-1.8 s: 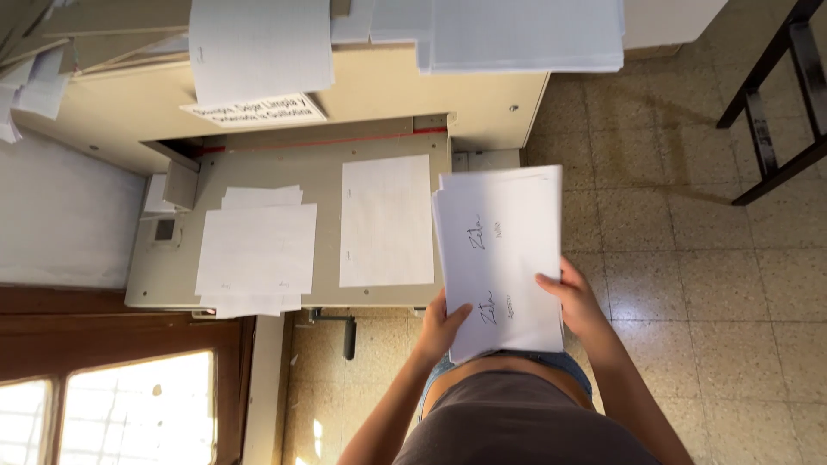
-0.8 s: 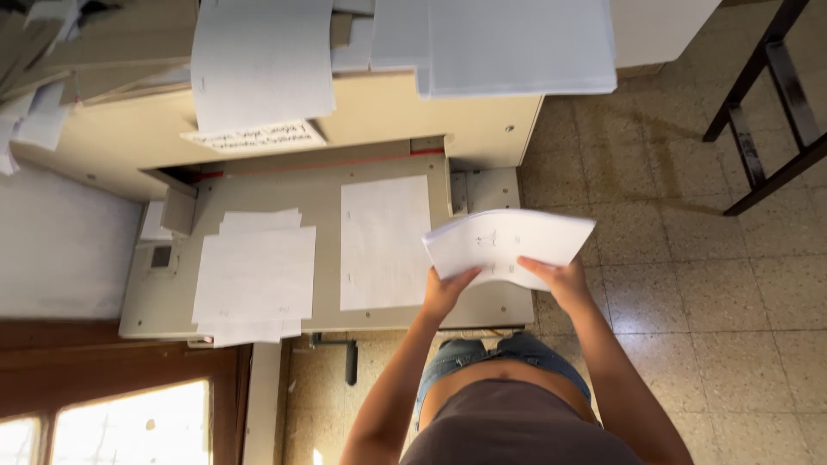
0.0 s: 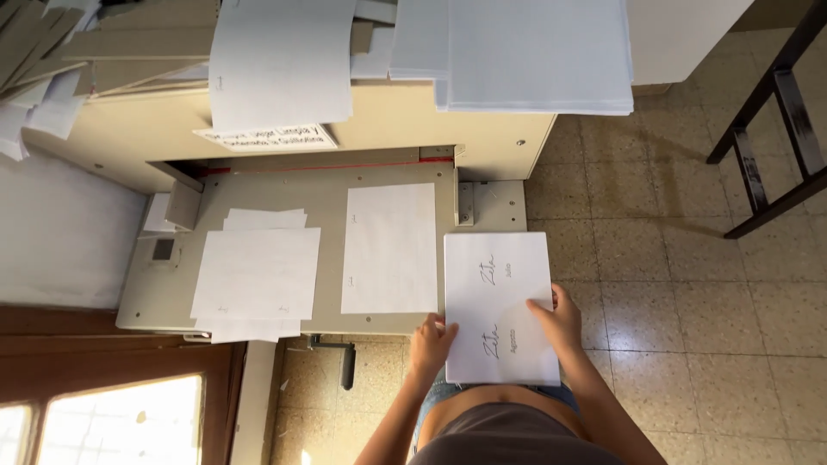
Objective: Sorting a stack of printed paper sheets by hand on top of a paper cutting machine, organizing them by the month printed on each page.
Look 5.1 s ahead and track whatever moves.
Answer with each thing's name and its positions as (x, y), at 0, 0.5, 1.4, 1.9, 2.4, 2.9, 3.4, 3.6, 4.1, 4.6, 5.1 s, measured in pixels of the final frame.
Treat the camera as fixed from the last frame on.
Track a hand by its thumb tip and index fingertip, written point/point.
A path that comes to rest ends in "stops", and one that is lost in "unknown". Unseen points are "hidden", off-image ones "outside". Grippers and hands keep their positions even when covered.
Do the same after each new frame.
paper stack printed Julio/Agosto: (500, 307) (494, 302) (522, 309) stops
paper stack printed Mayo/Junio: (539, 49) (539, 49) outside (557, 248) (595, 276) (581, 283) (629, 284) (608, 296) (630, 296) (650, 308) (561, 296)
left hand: (453, 325)/(444, 325) (535, 143)/(536, 93) (408, 45)/(424, 10) (460, 215)/(395, 125) (497, 299)/(503, 253) (559, 339)/(528, 285) (588, 344)/(569, 290) (524, 318)/(514, 279) (491, 304)/(498, 290) (519, 304)/(543, 305) (508, 307)/(497, 272)
right hand: (529, 301)/(544, 285) (539, 300)/(545, 291) (715, 206)/outside (584, 244)/(598, 239) (606, 268)/(615, 264) (590, 281)/(580, 259) (603, 265)/(597, 270) (625, 264)/(620, 271) (671, 273)/(665, 287) (672, 270)/(664, 277) (565, 269)/(563, 273)

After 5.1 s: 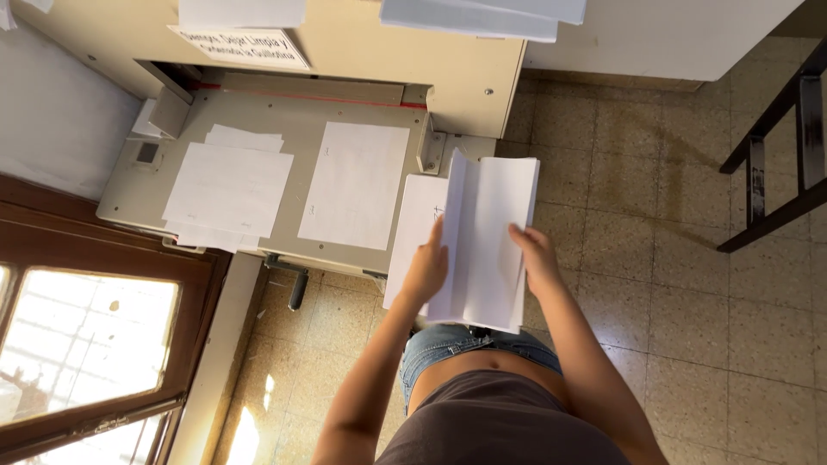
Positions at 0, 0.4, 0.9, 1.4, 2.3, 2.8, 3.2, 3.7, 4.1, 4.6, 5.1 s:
paper stack printed Mayo/Junio: (488, 242) (506, 227) (514, 230) (507, 232) (448, 215) (424, 204) (438, 214) (426, 219) (407, 224) (402, 219) (402, 216)
left hand: (445, 250)/(442, 217) (476, 236)/(471, 196) (499, 253)/(490, 203) (481, 245)/(483, 202) (438, 250)/(429, 207) (410, 255)/(388, 201) (405, 262)/(391, 207) (377, 245)/(392, 232) (369, 238)/(381, 237) (375, 246)/(369, 235) (379, 247)/(386, 217)
right hand: (509, 224)/(509, 231) (499, 213)/(502, 206) (492, 225)/(498, 221) (510, 225)/(507, 210) (466, 209)/(459, 188) (425, 214)/(432, 191) (448, 227)/(455, 208) (458, 228)/(453, 237) (431, 214)/(421, 230) (428, 220)/(425, 226) (399, 218)/(397, 211)

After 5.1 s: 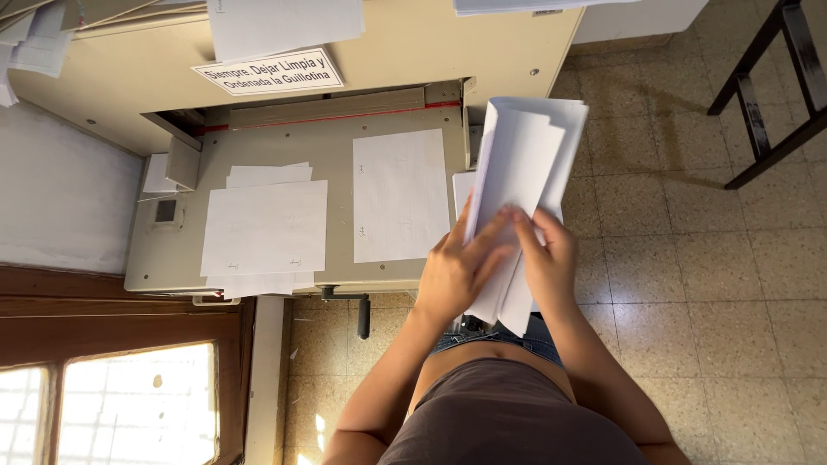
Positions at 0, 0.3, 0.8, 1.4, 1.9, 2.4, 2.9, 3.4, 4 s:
paper stack printed Mayo/Junio: (519, 207) (500, 211) (501, 209) (487, 211) (486, 209) (496, 208) (500, 213) stops
left hand: (503, 244)/(507, 211) (433, 226)/(426, 182) (454, 238)/(455, 197) (447, 230)/(456, 193) (439, 230)/(444, 201) (455, 231)/(430, 189) (456, 230)/(447, 192) (467, 237)/(460, 211) (461, 229)/(466, 222)
right hand: (515, 210)/(505, 204) (530, 213)/(574, 161) (491, 226)/(487, 205) (489, 226)/(490, 199) (488, 224)/(492, 198) (474, 235)/(504, 199) (479, 235)/(506, 203) (482, 236)/(509, 203) (491, 232)/(527, 193)

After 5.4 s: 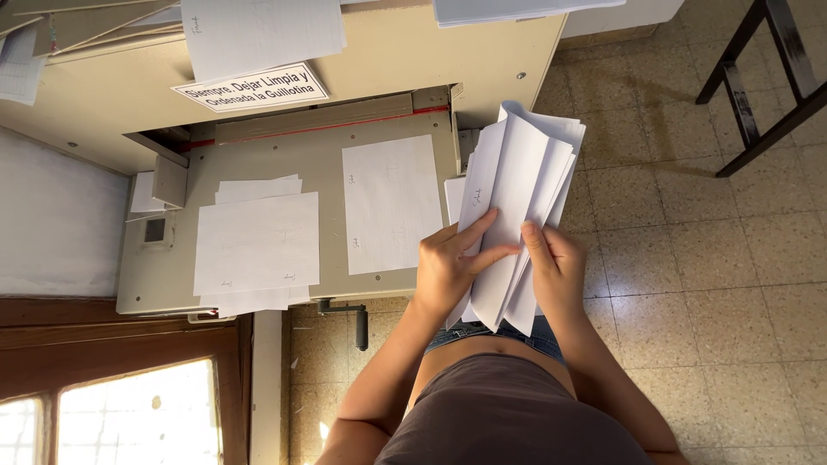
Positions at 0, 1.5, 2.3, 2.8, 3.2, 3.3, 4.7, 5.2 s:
paper stack printed Mayo/Junio: (514, 217) (523, 223) (495, 246) (492, 246) (499, 230) (502, 224) (504, 230) (506, 233)
left hand: (509, 251)/(491, 217) (458, 226)/(444, 189) (407, 197)/(386, 160) (413, 215)/(429, 195) (476, 266)/(453, 230) (484, 266)/(458, 227) (405, 221)/(410, 183) (422, 230)/(407, 191)
right hand: (528, 223)/(537, 266) (549, 225)/(554, 254) (543, 250)/(545, 276) (538, 249)/(538, 271) (537, 241)/(529, 247) (530, 238)/(519, 242) (542, 235)/(543, 260) (541, 239)/(543, 263)

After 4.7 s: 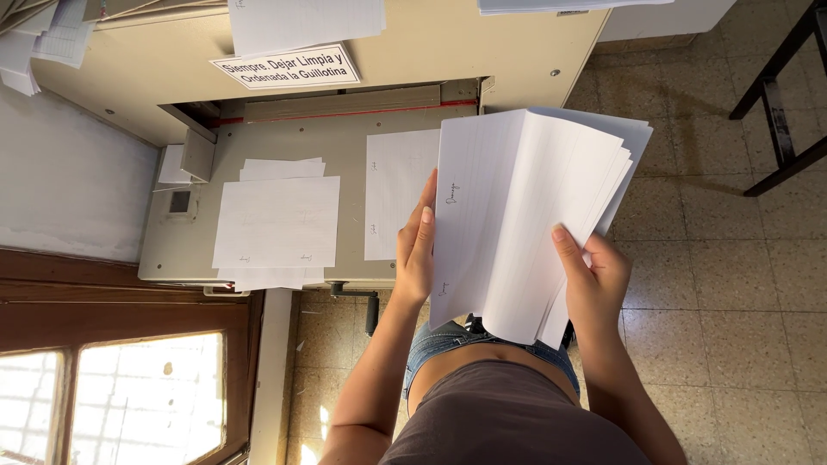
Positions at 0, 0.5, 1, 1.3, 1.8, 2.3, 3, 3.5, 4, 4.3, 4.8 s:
paper stack printed Mayo/Junio: (522, 226) (524, 229) (522, 230) (531, 223) (527, 231) (536, 241) (549, 231) (567, 204) (550, 206) (542, 218) (556, 226)
left hand: (424, 209)/(432, 172) (441, 220)/(429, 180) (481, 227)/(420, 163) (507, 242)/(440, 184) (427, 193)/(446, 209) (466, 168)/(451, 123) (478, 182)/(488, 168) (523, 235)/(528, 206) (479, 180)/(440, 120) (467, 143)/(448, 102) (460, 149)/(471, 138)
right hand: (560, 235)/(559, 260) (558, 239)/(559, 262) (548, 244)/(547, 251) (523, 239)/(533, 234) (560, 249)/(577, 234) (580, 249)/(593, 235) (588, 248)/(601, 236) (580, 231)/(595, 220) (573, 230)/(582, 239) (569, 239)/(579, 256) (577, 247)/(585, 263)

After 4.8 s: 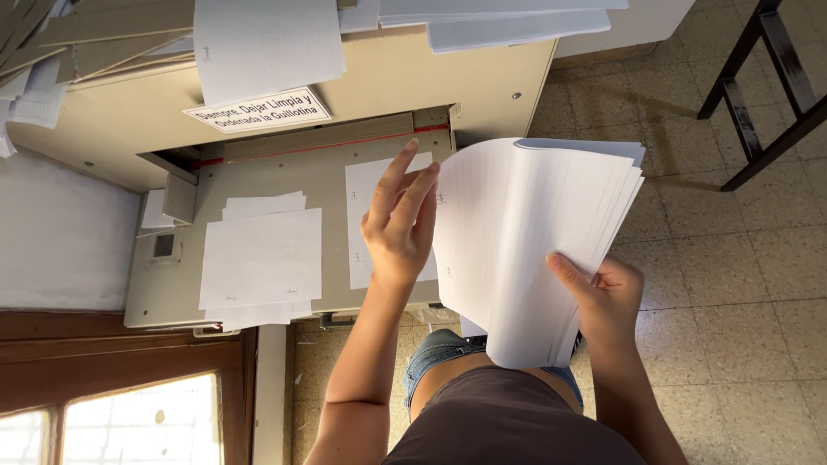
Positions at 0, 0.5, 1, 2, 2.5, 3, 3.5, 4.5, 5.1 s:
paper stack printed Mayo/Junio: (527, 245) (539, 252) (550, 232) (558, 241) (524, 250) (525, 260) (526, 260) (561, 237) (565, 212)
left hand: (425, 181)/(433, 170) (443, 201)/(445, 179) (518, 279)/(503, 241) (504, 274)/(528, 251) (448, 244)/(424, 196) (443, 239)/(425, 195) (431, 223)/(423, 189) (455, 180)/(483, 183) (536, 255)/(514, 214)
right hand: (553, 262)/(562, 277) (561, 274)/(575, 294) (575, 251)/(583, 258) (567, 249)/(563, 255) (555, 263)/(560, 266) (563, 273)/(571, 274) (560, 278)/(565, 279) (598, 247)/(604, 252) (553, 241)/(564, 245)

